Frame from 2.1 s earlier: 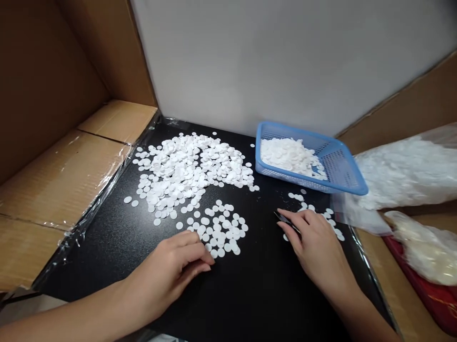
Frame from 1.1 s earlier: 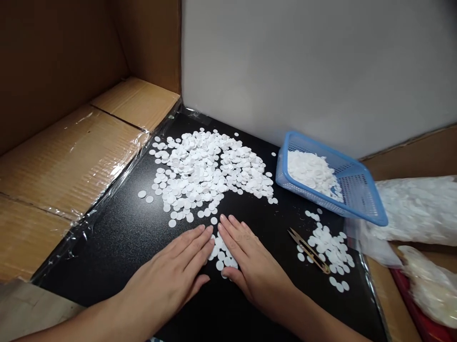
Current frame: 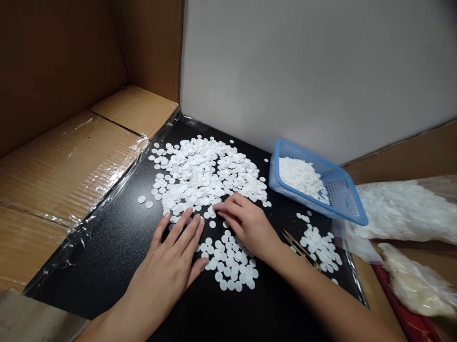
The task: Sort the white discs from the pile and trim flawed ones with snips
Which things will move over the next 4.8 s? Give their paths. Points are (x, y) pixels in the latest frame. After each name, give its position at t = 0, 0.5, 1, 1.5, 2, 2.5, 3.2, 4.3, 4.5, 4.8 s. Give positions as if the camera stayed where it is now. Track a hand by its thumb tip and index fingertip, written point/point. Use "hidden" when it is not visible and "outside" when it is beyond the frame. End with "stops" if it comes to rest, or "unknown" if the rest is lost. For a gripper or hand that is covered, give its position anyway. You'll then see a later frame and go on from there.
metal thread snips: (301, 250) (301, 250) (301, 250) (301, 250) (301, 250) (296, 234) (319, 238) (316, 244) (317, 232) (304, 238)
single white disc: hidden hidden hidden hidden (275, 244) (296, 230) (317, 227) (323, 240) (316, 244) hidden
left hand: (205, 252)/(207, 223) (204, 250)/(210, 224) (204, 247)/(209, 223) (198, 225)/(200, 235) (253, 238)/(254, 237) (306, 231)/(302, 230) (333, 234)/(318, 234) (341, 247)/(328, 245) (342, 258)/(326, 253) (265, 284)/(266, 298)
right hand: (222, 211)/(214, 212) (226, 214)/(233, 221) (215, 210)/(207, 212) (239, 218)/(234, 215) (280, 243)/(276, 248) (301, 236)/(303, 233) (333, 241)/(323, 220) (334, 244)/(319, 230) (325, 233)/(311, 220) (304, 237)/(301, 238)

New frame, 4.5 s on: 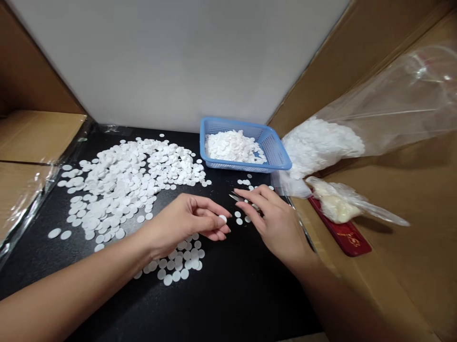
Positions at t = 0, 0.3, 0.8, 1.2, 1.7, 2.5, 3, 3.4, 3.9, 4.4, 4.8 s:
metal thread snips: (245, 202) (245, 211) (251, 220) stops
left hand: (238, 225)/(234, 223) (194, 275)/(196, 289) (140, 257)/(151, 248) (159, 285)/(156, 234) (157, 302)/(157, 247) (158, 308)/(161, 248) (154, 252)/(157, 215) (151, 264)/(161, 235) (140, 249)/(154, 229) (138, 246)/(154, 231) (144, 251)/(158, 233)
right hand: (242, 203)/(234, 194) (236, 211)/(242, 212) (183, 218)/(158, 213) (185, 228)/(146, 225) (192, 228)/(164, 227) (180, 227)/(152, 223) (178, 219)/(169, 219) (170, 220)/(169, 225) (163, 229)/(156, 234) (157, 213)/(157, 218) (171, 213)/(172, 220)

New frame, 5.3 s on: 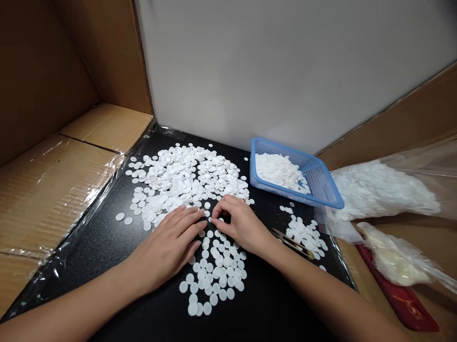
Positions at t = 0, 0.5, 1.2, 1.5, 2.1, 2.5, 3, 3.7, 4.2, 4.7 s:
left hand: (199, 242)/(209, 227) (205, 246)/(205, 219) (203, 243)/(202, 219) (201, 240)/(204, 218) (200, 238)/(203, 217) (195, 236)/(202, 218) (145, 202)/(153, 192) (188, 308)/(192, 269) (162, 271)/(165, 240) (181, 292)/(182, 253)
right hand: (213, 220)/(214, 222) (213, 214)/(211, 219) (213, 215)/(214, 216) (213, 215)/(213, 220) (218, 213)/(214, 217) (218, 228)/(219, 232) (198, 220)/(198, 222) (184, 233)/(179, 238) (176, 243)/(179, 248) (198, 230)/(196, 235)

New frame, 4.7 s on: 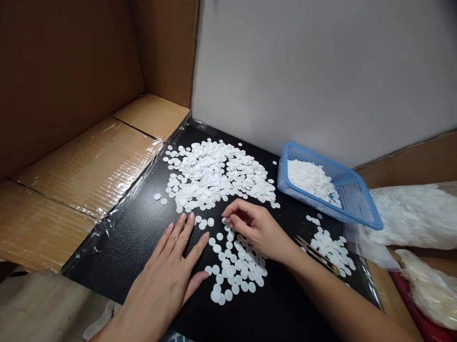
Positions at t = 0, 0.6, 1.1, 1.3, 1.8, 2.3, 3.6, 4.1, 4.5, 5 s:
single white disc: hidden hidden hidden hidden hidden hidden (200, 228) (125, 293) (134, 309) hidden
left hand: (206, 267)/(208, 234) (184, 250)/(183, 223) (201, 266)/(207, 238) (214, 262)/(215, 227) (204, 231)/(212, 221) (219, 198)/(214, 205) (195, 243)/(194, 227) (135, 304)/(136, 269) (144, 321)/(137, 294) (165, 256)/(158, 257)
right hand: (227, 216)/(224, 220) (226, 229)/(220, 238) (231, 219)/(210, 225) (224, 201)/(210, 199) (230, 205)/(230, 209) (235, 214)/(236, 219) (196, 230)/(206, 228) outside (138, 312)/(148, 299) outside

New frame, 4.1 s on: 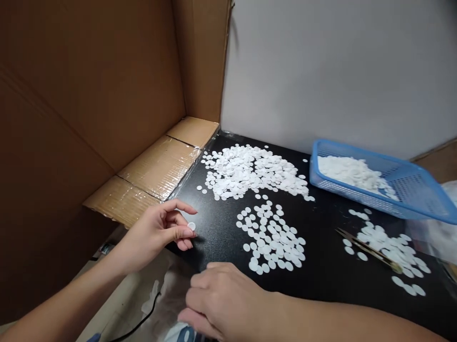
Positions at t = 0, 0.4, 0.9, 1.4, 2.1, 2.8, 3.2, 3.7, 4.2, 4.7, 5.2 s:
single white disc: (191, 226) (198, 234) hidden hidden hidden hidden hidden hidden hidden hidden hidden
handful of white discs: (272, 237) (272, 237) (272, 237) (272, 237) (272, 237) (272, 237) (272, 237) (272, 237) (272, 237) (274, 230) (265, 228)
left hand: (199, 231)/(196, 217) (206, 236)/(199, 228) (213, 211)/(207, 215) (260, 207)/(249, 218) (264, 202)/(266, 196) (265, 255)/(282, 211) (259, 246)/(272, 206) (266, 244)/(272, 209) (258, 203)/(263, 187) (266, 199)/(271, 193) (280, 185)/(285, 188)
right hand: (182, 311)/(199, 316) (201, 235)/(204, 235) (186, 322)/(181, 314) (252, 274)/(225, 282) (367, 212)/(352, 206) (295, 209)/(280, 195) (279, 224)/(268, 206) (275, 195)/(267, 193) (284, 214)/(282, 210) (274, 279)/(294, 202) (243, 238)/(266, 194)

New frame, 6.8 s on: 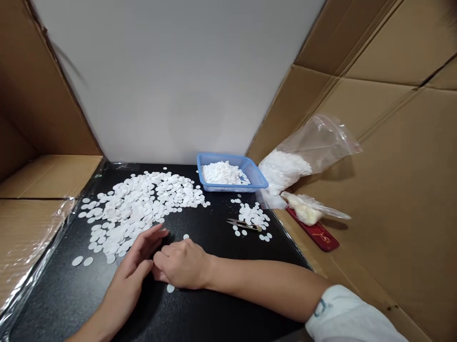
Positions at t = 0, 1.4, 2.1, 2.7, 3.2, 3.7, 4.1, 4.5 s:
left hand: (153, 254)/(162, 230) (154, 241)/(165, 230) (164, 247)/(177, 233) (189, 273)/(189, 236) (194, 291)/(199, 245) outside/(223, 334) (150, 223)/(130, 202) (148, 209)/(144, 205)
right hand: (147, 273)/(159, 268) (179, 256)/(175, 238) (183, 242)/(180, 250) (204, 242)/(194, 252) (208, 225)/(203, 231) (219, 160)/(221, 169) (159, 189)/(163, 177) (151, 197)/(156, 191)

